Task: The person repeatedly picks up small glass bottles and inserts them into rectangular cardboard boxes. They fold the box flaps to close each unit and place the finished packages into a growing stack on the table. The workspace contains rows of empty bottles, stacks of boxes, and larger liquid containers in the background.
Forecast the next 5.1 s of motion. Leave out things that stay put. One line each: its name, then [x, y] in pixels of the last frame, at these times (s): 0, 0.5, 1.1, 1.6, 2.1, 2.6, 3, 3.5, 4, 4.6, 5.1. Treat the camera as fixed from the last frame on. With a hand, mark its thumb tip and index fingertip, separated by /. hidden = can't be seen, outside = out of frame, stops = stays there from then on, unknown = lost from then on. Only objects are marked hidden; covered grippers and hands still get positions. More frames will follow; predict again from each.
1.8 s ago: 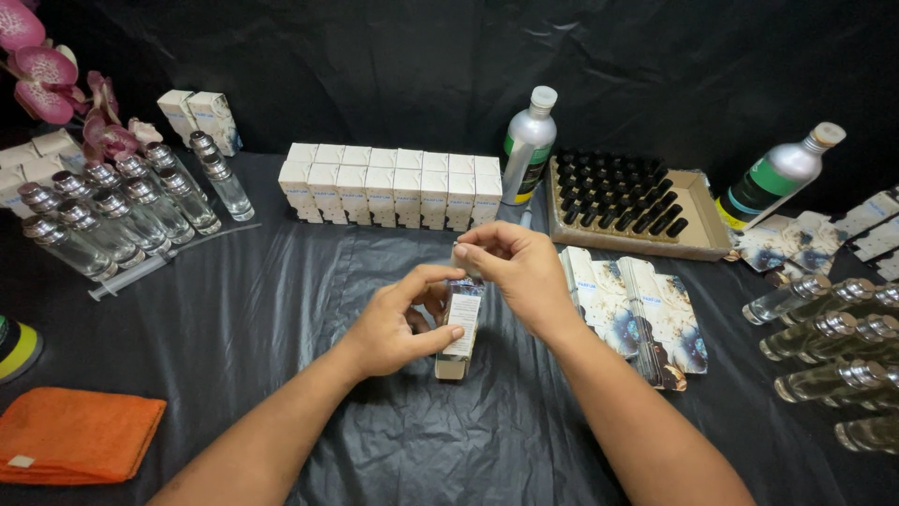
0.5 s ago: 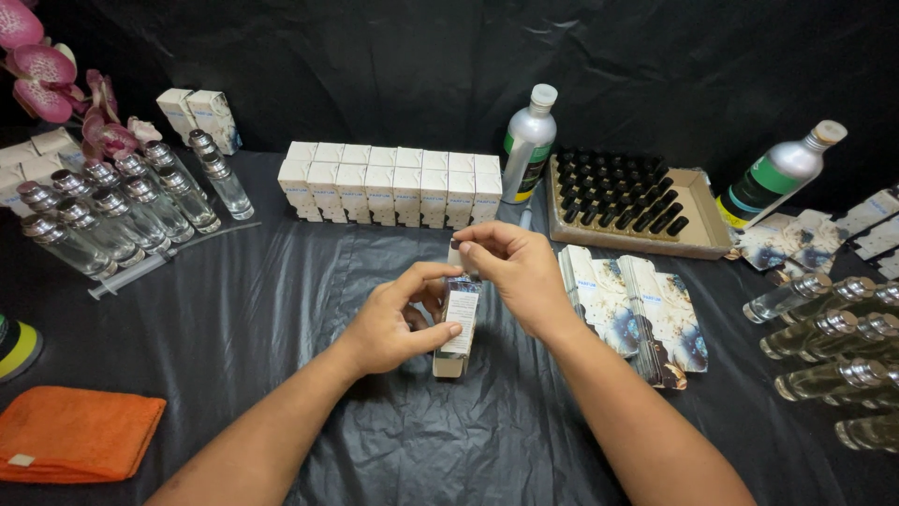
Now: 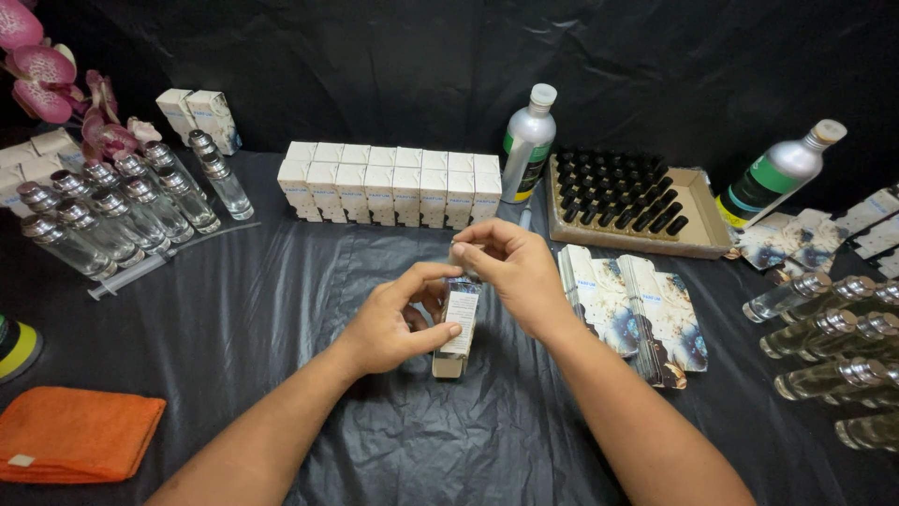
floral-printed perfume box: [457, 319] [456, 319] [453, 316] [449, 313] [446, 307] [444, 305] [443, 301] [424, 266] [454, 262] [444, 286] [449, 296]
left hand: [455, 328]/[458, 273] [455, 328]/[456, 274] [451, 325]/[453, 270] [449, 323]/[451, 266] [444, 314]/[441, 253] [442, 310]/[437, 255] [441, 305]/[429, 247] [422, 274]/[402, 223] [452, 311]/[425, 239] [444, 307]/[426, 230] [453, 323]/[450, 261]
right hand: [456, 249]/[452, 238] [451, 250]/[451, 239] [451, 246]/[449, 233] [462, 246]/[452, 232] [462, 251]/[446, 236] [459, 256]/[442, 243] [454, 268]/[438, 252] [432, 308]/[433, 232] [462, 247]/[489, 181] [451, 240]/[445, 243] [462, 244]/[468, 199]

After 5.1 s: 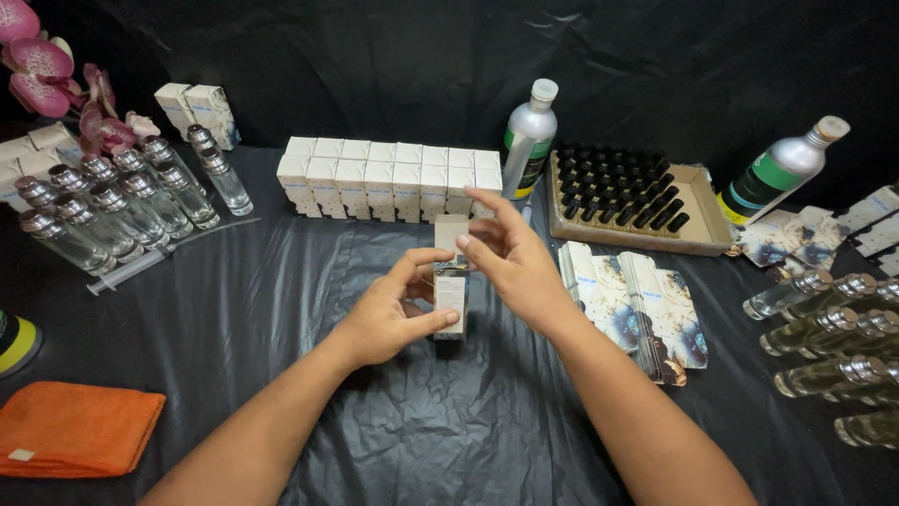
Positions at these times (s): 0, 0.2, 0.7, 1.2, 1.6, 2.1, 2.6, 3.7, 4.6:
left hand: [453, 319]/[450, 257] [457, 324]/[453, 261] [461, 331]/[463, 269] stops
right hand: [463, 240]/[469, 195] [465, 222]/[455, 222] [451, 244]/[454, 234] [459, 241]/[455, 228] [456, 248]/[456, 235] [455, 245]/[454, 234] [467, 244]/[456, 232] stops

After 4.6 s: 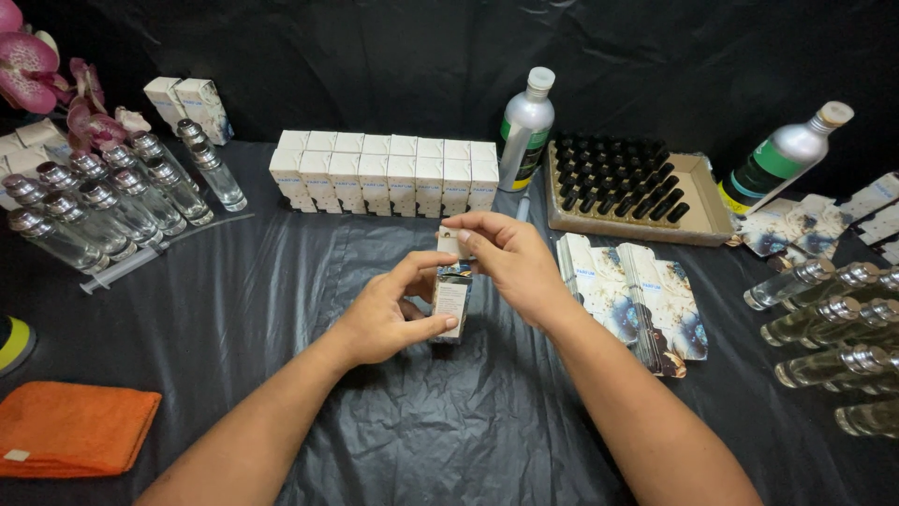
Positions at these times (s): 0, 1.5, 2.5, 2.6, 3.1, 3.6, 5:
floral-printed perfume box: [451, 297] [437, 281] [438, 271] [439, 271] [441, 269] [443, 272] [445, 275]
small glass bottle with black cap: [676, 214] [676, 214] [676, 214] [679, 212] [692, 208] [564, 172] [453, 244]
left hand: [451, 322]/[454, 261] [442, 310]/[430, 228] [435, 296]/[408, 212] [434, 296]/[409, 213] [433, 295]/[408, 214] [442, 296]/[419, 216] [444, 299]/[429, 228]
right hand: [461, 231]/[447, 221] [428, 259]/[433, 218] [664, 184]/[673, 167] [686, 200]/[696, 186] [682, 212]/[687, 201] [595, 147]/[590, 126] [456, 228]/[458, 211]

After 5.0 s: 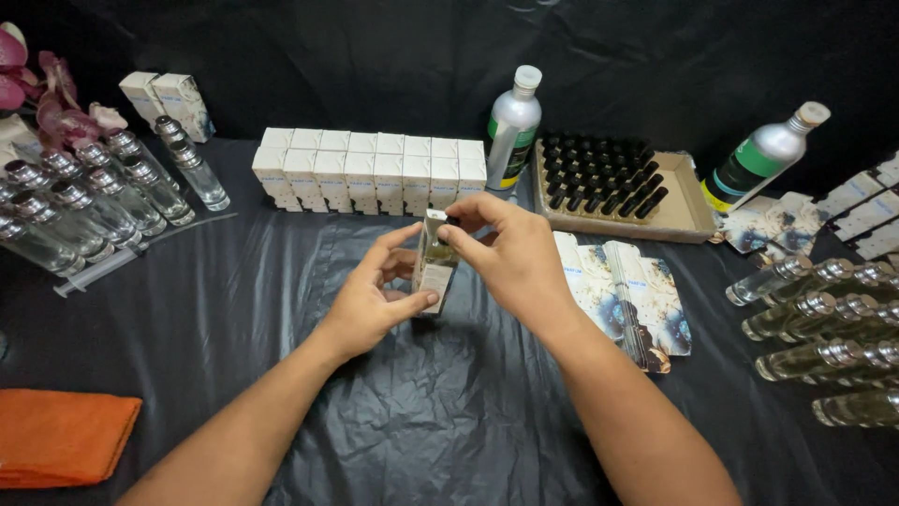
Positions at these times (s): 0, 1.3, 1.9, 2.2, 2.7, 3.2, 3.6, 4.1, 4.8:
floral-printed perfume box: [434, 274] [422, 282] [425, 278] [424, 278] [425, 275] [423, 275] [410, 264] [401, 253] [407, 236]
left hand: [434, 298]/[418, 227] [431, 297]/[419, 236] [426, 291]/[407, 228] [425, 290]/[408, 227] [422, 282]/[411, 231] [417, 281]/[401, 223] [409, 269]/[395, 220] [399, 257]/[372, 216] [380, 245]/[372, 206]
right hand: [445, 227]/[447, 210] [418, 255]/[425, 209] [437, 237]/[426, 228] [434, 242]/[425, 230] [439, 238]/[428, 227] [433, 253]/[422, 234] [420, 260]/[426, 192] [414, 283]/[425, 216] [435, 237]/[424, 234]

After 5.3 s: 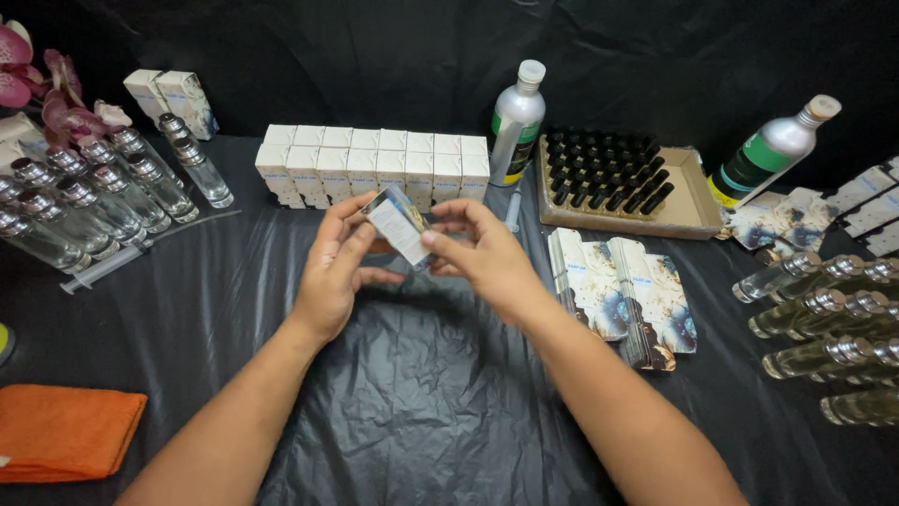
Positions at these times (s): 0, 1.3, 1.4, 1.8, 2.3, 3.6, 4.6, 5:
floral-printed perfume box: [400, 226] [387, 232] [386, 234] [315, 203] [273, 191] [274, 195] [275, 195] [286, 205]
left hand: [369, 226]/[373, 198] [400, 244]/[362, 199] [400, 241]/[362, 202] [327, 207]/[276, 179] [290, 208]/[251, 172] [298, 228]/[249, 189] [298, 227]/[250, 193] [328, 231]/[284, 191]
right hand: [425, 236]/[434, 214] [401, 270]/[417, 223] [396, 275]/[414, 226] [403, 262]/[420, 208] [416, 273]/[415, 229] [414, 281]/[409, 238] [414, 279]/[408, 239] [547, 226]/[557, 210]

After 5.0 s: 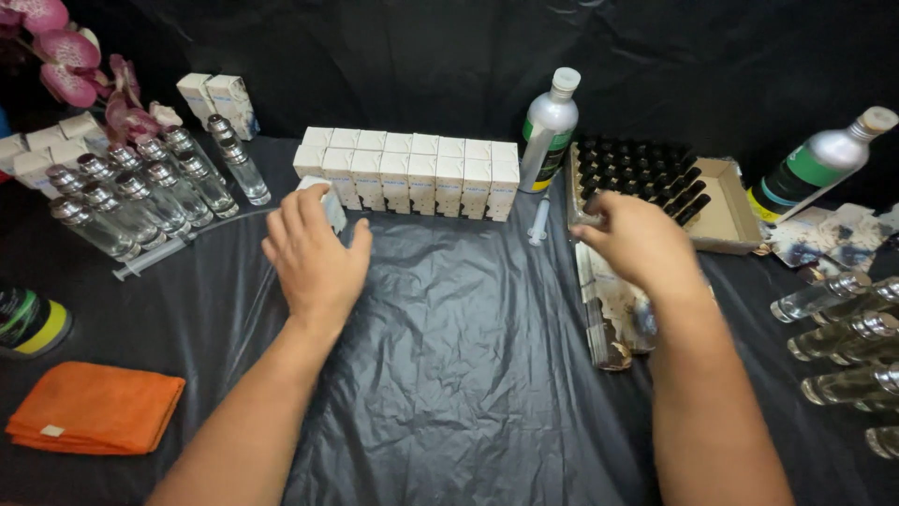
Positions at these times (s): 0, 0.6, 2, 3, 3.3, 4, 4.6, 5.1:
flat floral-printed carton: [618, 302] [618, 302] [620, 301] [615, 300] [607, 292] [584, 296] stops
left hand: [362, 230]/[323, 191] [317, 222]/[306, 186] [330, 220]/[286, 191] [336, 219]/[280, 186] [336, 218]/[279, 187] [337, 213]/[274, 164] [340, 215]/[281, 164] [339, 216]/[284, 167]
right hand: [578, 234]/[590, 218] [600, 244]/[615, 218] [606, 268]/[616, 226] [622, 256]/[616, 221] [610, 239]/[605, 209] [588, 245]/[575, 212] stops

